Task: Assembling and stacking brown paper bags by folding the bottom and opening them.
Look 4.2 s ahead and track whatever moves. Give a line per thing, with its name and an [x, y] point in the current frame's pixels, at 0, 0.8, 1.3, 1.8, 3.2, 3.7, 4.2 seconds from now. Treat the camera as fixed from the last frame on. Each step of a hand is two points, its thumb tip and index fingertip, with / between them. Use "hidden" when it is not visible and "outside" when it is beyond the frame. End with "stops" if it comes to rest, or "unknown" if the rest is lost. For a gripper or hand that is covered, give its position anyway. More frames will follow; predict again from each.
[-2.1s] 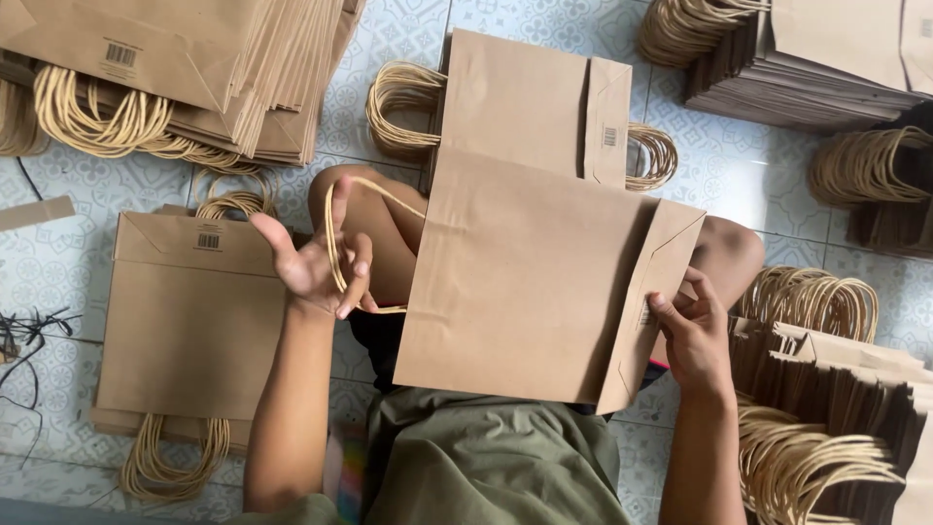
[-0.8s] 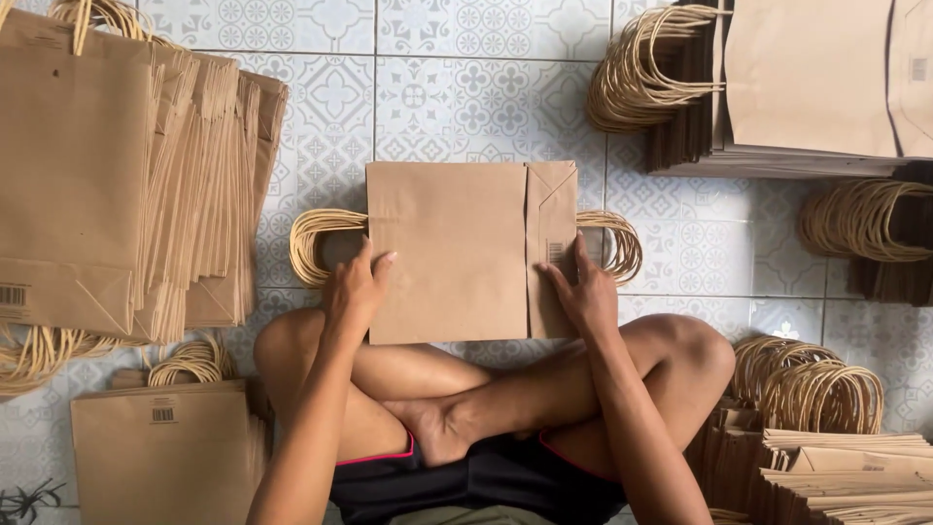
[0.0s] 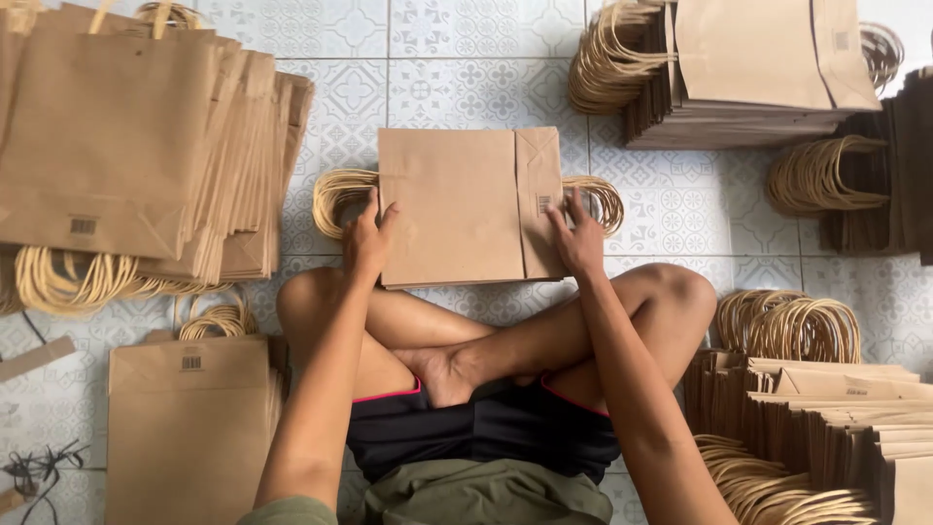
brown paper bag with twisted handles: [469, 204] [480, 186] stops
brown paper bag with twisted handles: [189, 435] [189, 435] [206, 442] [175, 447] [502, 342] [491, 345] [459, 327]
left hand: [395, 207]/[374, 192] [102, 507]/[93, 503] outside outside [410, 479]/[407, 508] [380, 470]/[379, 491] [350, 459]/[350, 491]
right hand: [545, 206]/[572, 187] [261, 355]/[269, 350] [215, 412]/[193, 381] [210, 408]/[208, 379] [467, 448]/[462, 436] [412, 472]/[417, 479] [564, 421]/[555, 441]

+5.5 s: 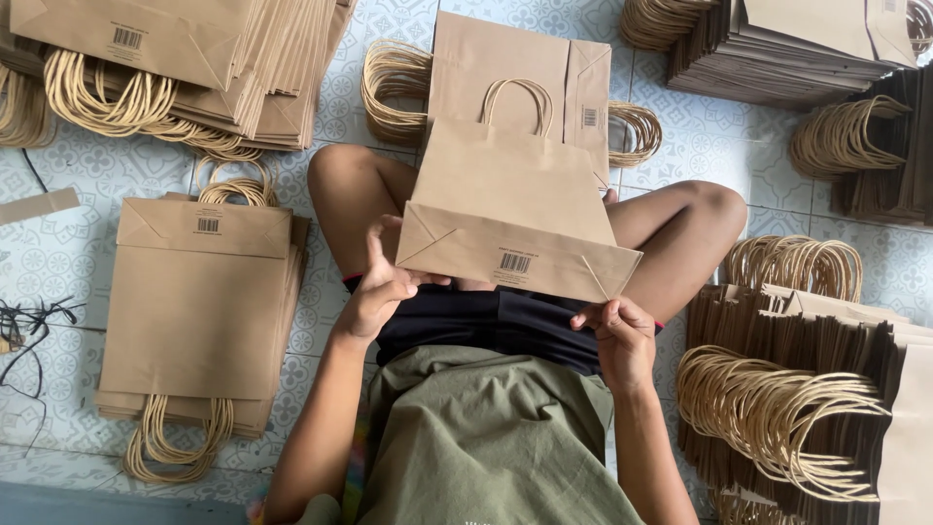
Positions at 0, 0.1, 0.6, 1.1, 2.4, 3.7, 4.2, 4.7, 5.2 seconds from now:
brown paper bag with twisted handles: [513, 209] [514, 207] [511, 206] [504, 204] [520, 247] [561, 261] [543, 267] [539, 283] [577, 256]
left hand: [421, 286]/[397, 218] [416, 266]/[409, 212] [429, 233]/[435, 256] [427, 239]/[433, 264] [418, 315]/[426, 318] [481, 249]/[474, 219] [495, 272]/[475, 263] [497, 328]/[496, 326] [501, 361]/[505, 364]
right hand: [616, 304]/[598, 297] [615, 304]/[598, 295] [555, 250]/[571, 225] [497, 249]/[490, 243] [648, 197]/[636, 187] [615, 268]/[631, 248] [652, 260]/[634, 215] [586, 229]/[586, 230] [680, 140]/[689, 115]

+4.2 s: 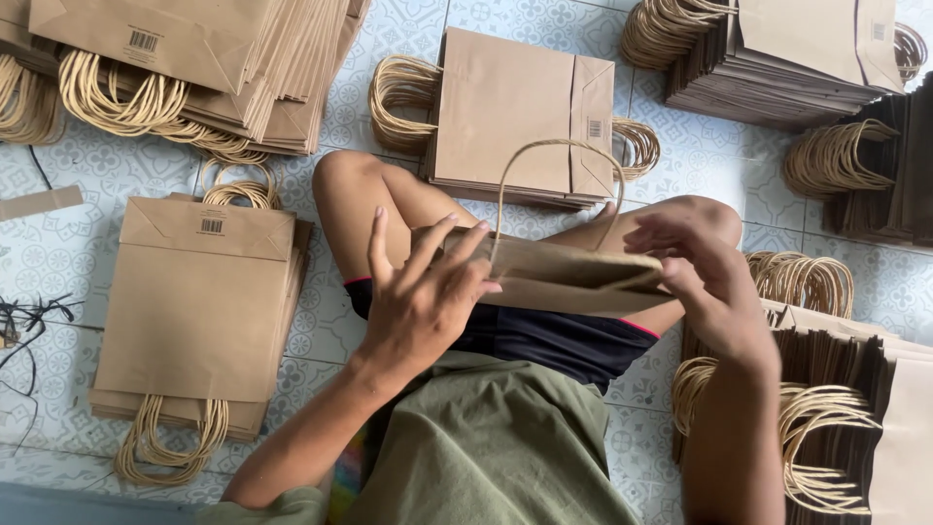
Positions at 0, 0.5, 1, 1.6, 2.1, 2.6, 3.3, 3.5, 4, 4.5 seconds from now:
brown paper bag with twisted handles: [547, 274] [543, 289] [581, 262] [585, 316] [579, 323] [559, 255] [558, 249] [538, 253] [525, 245] [495, 155]
left hand: [500, 278]/[481, 269] [502, 332]/[501, 330] [505, 364]/[509, 367] [488, 392]/[507, 402] [493, 392]/[504, 402] [464, 283]/[415, 194] [463, 252]/[433, 230] [459, 282]/[436, 258] [442, 293]/[415, 233] [440, 242]/[436, 221]
right hand: [654, 268]/[637, 225] [590, 237]/[590, 239] [682, 152]/[690, 128] [679, 221]/[671, 214] [662, 240]/[661, 237] [809, 249]/[747, 178] [659, 270]/[691, 248] [589, 303]/[617, 279] [574, 328]/[595, 307] [615, 289]/[598, 246]

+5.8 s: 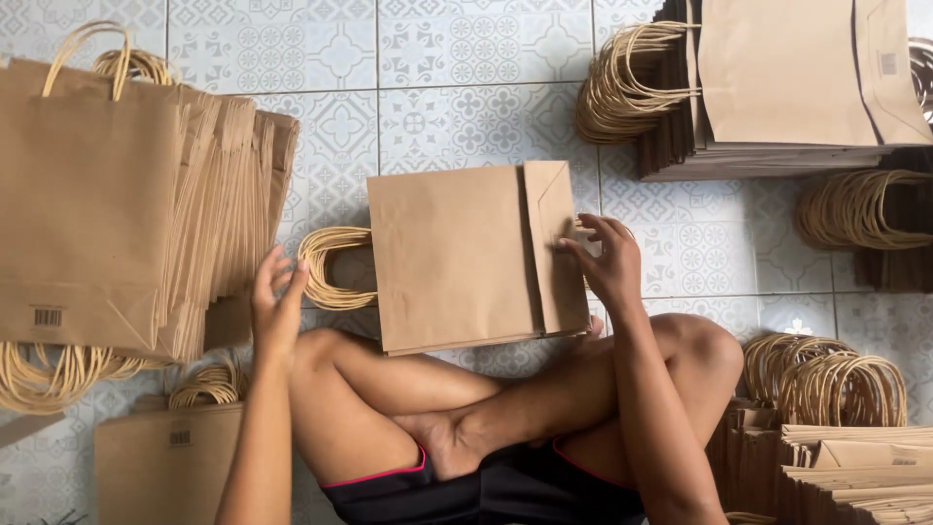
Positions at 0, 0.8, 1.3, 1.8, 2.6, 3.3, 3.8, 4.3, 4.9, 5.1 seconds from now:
left hand: [306, 264]/[287, 249] [405, 270]/[367, 253] [391, 264]/[354, 246] [561, 324]/[573, 300] [555, 319]/[573, 298] [558, 320]/[578, 304] [556, 314]/[571, 300] [558, 326]/[573, 303] [553, 315]/[575, 304] [554, 317]/[574, 305]
right hand: [555, 244]/[581, 216] [540, 246]/[565, 226] [571, 269]/[588, 243] [596, 303]/[594, 294] [587, 306]/[587, 294] [586, 299]/[585, 289] [584, 312]/[579, 289] stops

